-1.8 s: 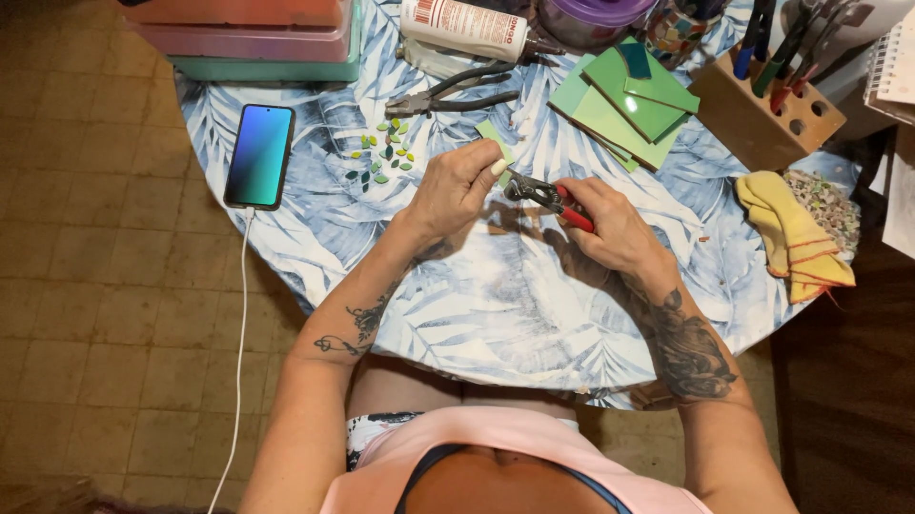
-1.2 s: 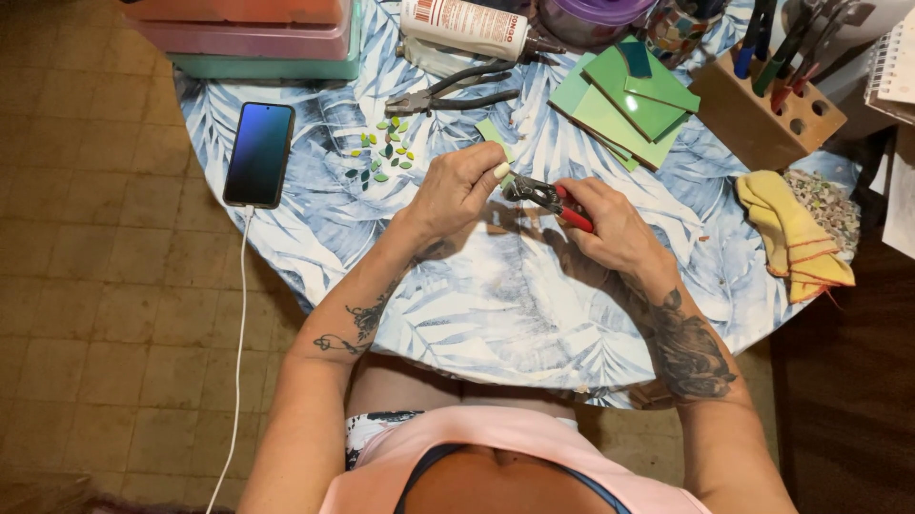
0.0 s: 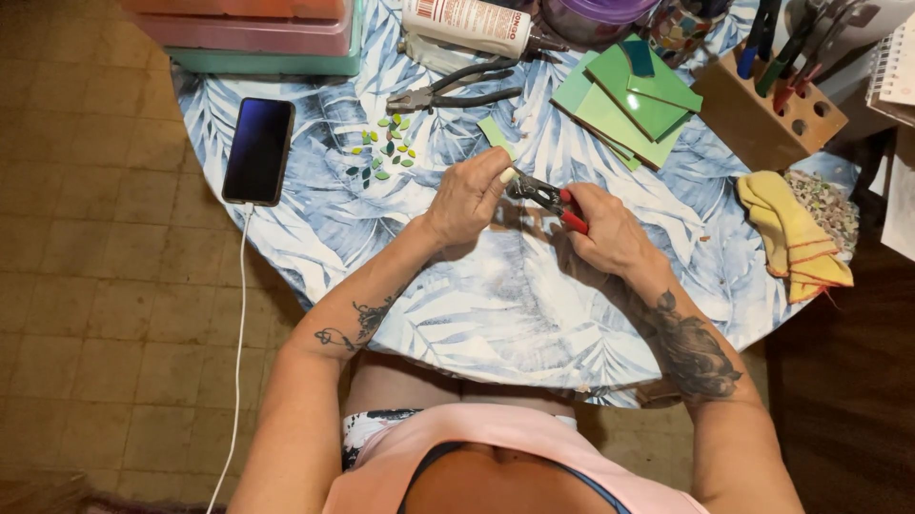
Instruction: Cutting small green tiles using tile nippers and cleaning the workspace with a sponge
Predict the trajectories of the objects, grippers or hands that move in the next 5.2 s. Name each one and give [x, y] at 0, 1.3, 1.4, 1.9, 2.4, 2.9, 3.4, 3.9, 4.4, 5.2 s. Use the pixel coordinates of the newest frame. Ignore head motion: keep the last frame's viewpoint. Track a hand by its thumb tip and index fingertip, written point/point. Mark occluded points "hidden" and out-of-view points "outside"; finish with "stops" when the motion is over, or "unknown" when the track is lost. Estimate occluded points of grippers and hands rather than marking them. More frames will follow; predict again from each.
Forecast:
right hand: [572, 230]/[564, 201] [574, 230]/[564, 190] [577, 230]/[568, 191] [576, 228]/[568, 185] [577, 227]/[568, 187] [576, 229]/[566, 196] [574, 226]/[563, 184] [576, 230]/[565, 188] [577, 226]/[569, 195] [578, 226]/[568, 182]

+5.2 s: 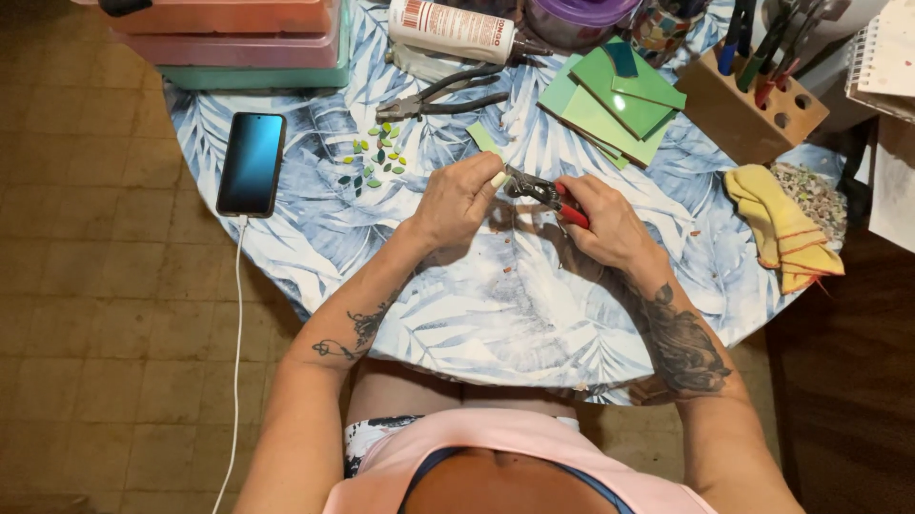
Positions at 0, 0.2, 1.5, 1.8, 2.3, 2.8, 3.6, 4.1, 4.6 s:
red-handled tile nippers: [549, 196] [549, 194] [546, 195] [544, 195] [547, 199] [547, 197] [574, 165] stops
left hand: [500, 175]/[496, 187] [501, 177]/[499, 187] [494, 182]/[500, 187] [493, 179]/[501, 184] [496, 184]/[507, 187] [493, 181]/[505, 185] [515, 203]/[510, 186] [491, 176]/[500, 169] [352, 153]/[339, 165]
right hand: [569, 226]/[557, 183] [569, 227]/[558, 182] [567, 223]/[555, 192] [563, 228]/[549, 182] [568, 228]/[555, 191] [564, 227]/[552, 194] [584, 206]/[580, 171] [580, 201]/[581, 167] [584, 192]/[585, 167]

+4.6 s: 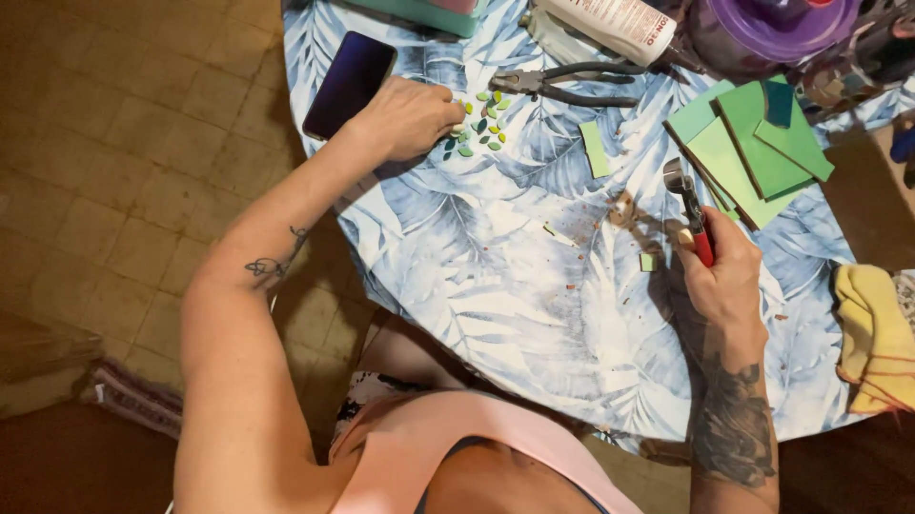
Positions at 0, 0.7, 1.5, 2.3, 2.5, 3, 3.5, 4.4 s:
red-handled tile nippers: [692, 211] [737, 209] [758, 200] [671, 217] [668, 218] [666, 222] [659, 225] [655, 227]
small green tile piece: [648, 261] [648, 261] hidden [634, 173] [634, 174] [637, 180] [634, 188] [627, 190]
left hand: [457, 118]/[438, 126] [536, 160]/[526, 143] [658, 273]/[666, 265] [635, 176]/[647, 149] [634, 172]/[651, 150] [634, 179]/[655, 162] [641, 191]/[632, 198] [631, 189]/[620, 201]
right hand: [684, 242]/[696, 216] [714, 239]/[724, 210] [727, 239]/[735, 208] [672, 259]/[686, 218] [670, 261]/[683, 218] [670, 261]/[680, 218] [669, 267]/[673, 227] [660, 263]/[667, 222]

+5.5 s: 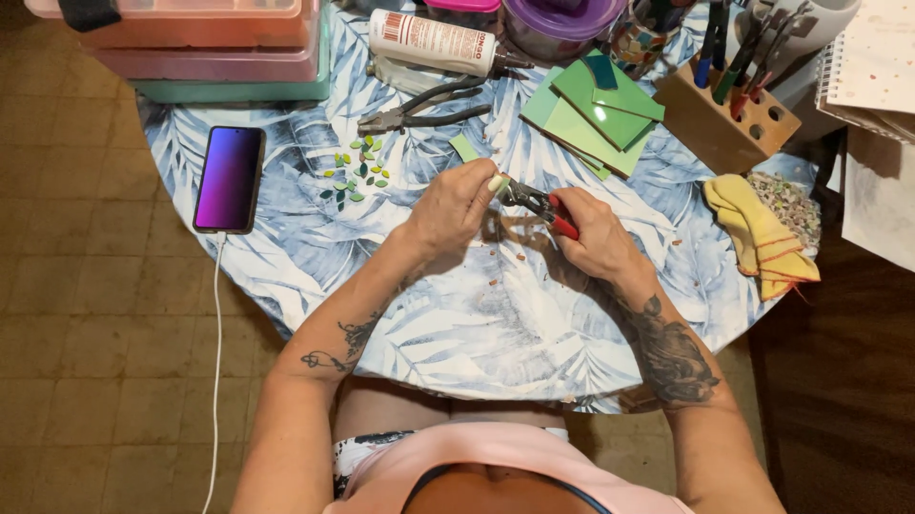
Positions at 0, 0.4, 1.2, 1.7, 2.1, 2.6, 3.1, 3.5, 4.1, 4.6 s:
left hand: [494, 182]/[489, 195] [492, 178]/[492, 194] [490, 188]/[479, 201] [498, 186]/[495, 196] [497, 185]/[496, 197] [486, 185]/[486, 194] [489, 184]/[490, 199] [489, 193]/[475, 208] [477, 178]/[470, 192] [477, 184]/[491, 182]

